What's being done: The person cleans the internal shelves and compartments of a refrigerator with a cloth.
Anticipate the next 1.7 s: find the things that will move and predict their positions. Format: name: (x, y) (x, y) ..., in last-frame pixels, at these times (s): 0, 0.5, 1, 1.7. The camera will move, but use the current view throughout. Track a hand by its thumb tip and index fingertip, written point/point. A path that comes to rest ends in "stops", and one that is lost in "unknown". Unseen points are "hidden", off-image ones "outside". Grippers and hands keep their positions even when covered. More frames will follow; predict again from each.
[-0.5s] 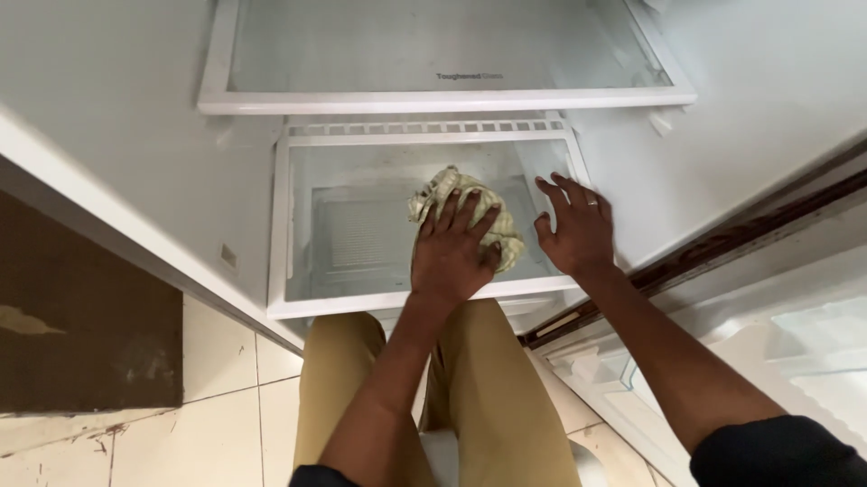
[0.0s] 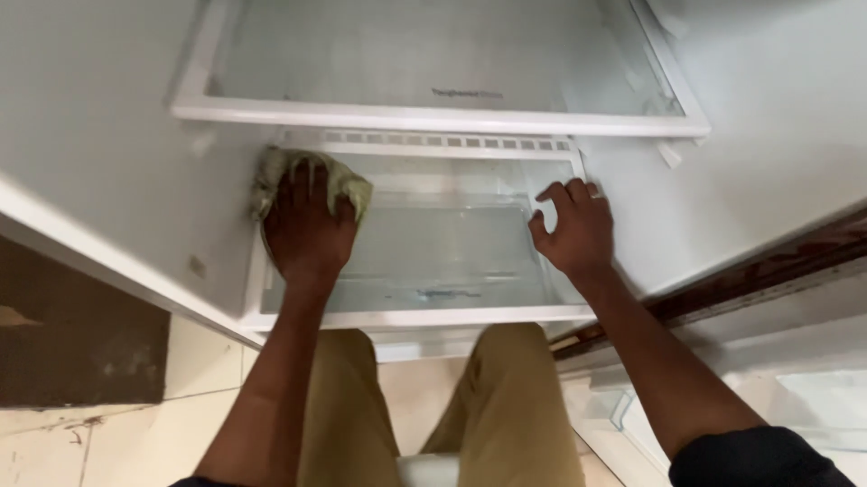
pale yellow cleaning cloth: (310, 189) (441, 201) (315, 197) (307, 173)
left hand: (343, 198)/(319, 161) (477, 225)/(472, 183) (363, 196)/(338, 161) (350, 176)/(316, 140)
right hand: (540, 214)/(546, 199) (539, 209)/(538, 177) stops

